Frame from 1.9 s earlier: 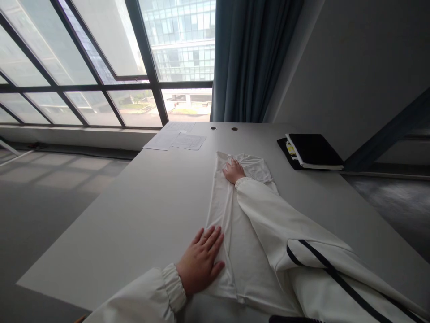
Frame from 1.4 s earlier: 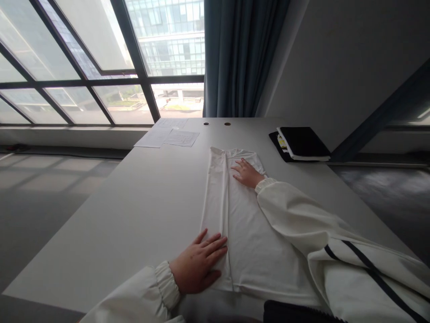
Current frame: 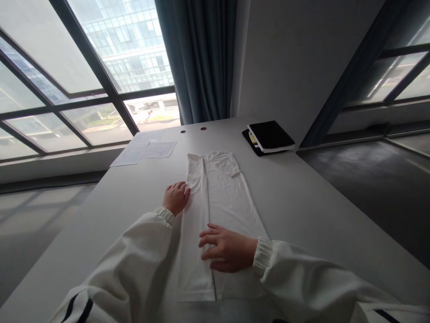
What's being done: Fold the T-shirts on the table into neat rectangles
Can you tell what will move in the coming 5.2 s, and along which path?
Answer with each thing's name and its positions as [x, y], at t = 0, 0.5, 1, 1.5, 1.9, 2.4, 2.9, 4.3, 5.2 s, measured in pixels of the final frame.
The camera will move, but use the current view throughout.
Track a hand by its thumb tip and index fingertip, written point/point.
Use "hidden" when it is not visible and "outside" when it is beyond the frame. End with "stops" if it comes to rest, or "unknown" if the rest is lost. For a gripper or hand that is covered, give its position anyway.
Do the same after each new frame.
white T-shirt: [216, 211] [217, 204] [214, 203] [215, 204] [215, 206] [220, 210] [220, 211] [219, 210] [209, 218]
left hand: [190, 188]/[190, 187] [196, 167]/[194, 162] [200, 161]/[193, 157] [190, 164]/[188, 157] [202, 223]/[203, 204] [204, 253]/[201, 228] [197, 255]/[195, 230] [268, 273]/[269, 269] [220, 290]/[220, 285]
right hand: [212, 268]/[204, 262] [214, 233]/[208, 215] [214, 234]/[207, 216] [213, 234]/[208, 215] [215, 233]/[208, 215] [243, 218]/[236, 203] [244, 215]/[236, 202] [233, 164]/[229, 160] unknown

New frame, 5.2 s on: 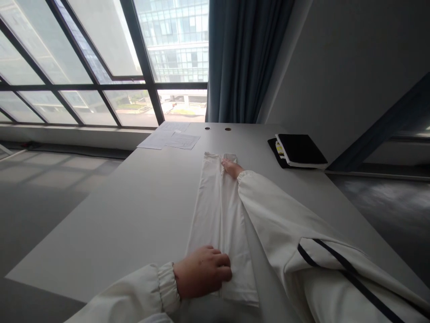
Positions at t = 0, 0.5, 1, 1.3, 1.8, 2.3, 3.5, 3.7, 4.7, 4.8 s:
white T-shirt: [222, 215] [223, 216] [223, 213] [224, 208] [224, 204] [220, 203] [222, 203] [222, 198] [223, 192] [223, 191]
left hand: [222, 284]/[224, 280] [225, 293]/[215, 280] [227, 282]/[231, 246] [225, 268]/[228, 235] [200, 277]/[218, 244] [191, 272]/[202, 263] [194, 231]/[196, 232] [201, 208]/[202, 209] [215, 205]/[217, 198] [218, 207]/[222, 198]

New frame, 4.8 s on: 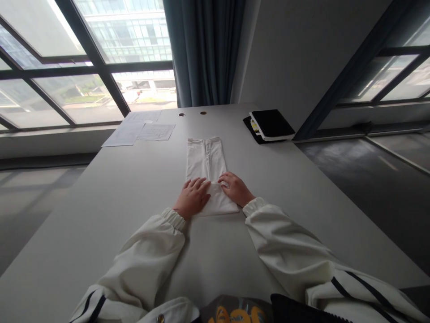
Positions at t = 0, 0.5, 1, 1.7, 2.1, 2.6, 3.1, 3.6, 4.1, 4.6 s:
white T-shirt: [208, 177] [208, 177] [208, 177] [207, 175] [207, 176] [208, 184] [209, 204] [210, 205] [212, 210] [210, 203]
left hand: [207, 193]/[209, 183] [198, 188]/[200, 186] [195, 190]/[205, 182] [204, 196]/[204, 183] [201, 203]/[199, 187] [199, 217]/[196, 199] [191, 244]/[193, 223] [191, 171]/[192, 165] [191, 157]/[193, 152] [190, 155]/[190, 146]
right hand: [224, 185]/[218, 184] [210, 187]/[215, 184] [212, 187]/[207, 182] [214, 196]/[210, 184] [214, 203]/[212, 188] [216, 216]/[213, 198] [215, 240]/[211, 221] [221, 172]/[220, 165] [220, 157]/[218, 153] [226, 154]/[223, 149]

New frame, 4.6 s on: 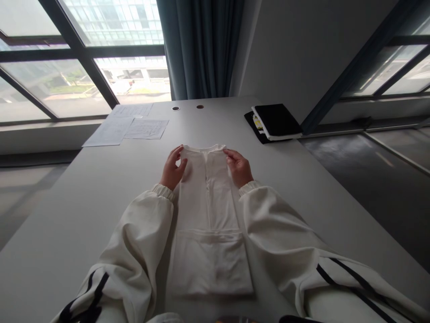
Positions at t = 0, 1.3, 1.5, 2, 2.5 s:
white T-shirt: [208, 215] [210, 231] [209, 231] [210, 227] [210, 226]
left hand: [185, 159]/[184, 148] [181, 211]/[191, 212] [184, 215]/[192, 212] [178, 186]/[183, 181] [177, 178]/[183, 178]
right hand: [227, 157]/[223, 151] [233, 210]/[228, 211] [237, 213]/[231, 216] [231, 183]/[226, 182] [234, 177]/[227, 177]

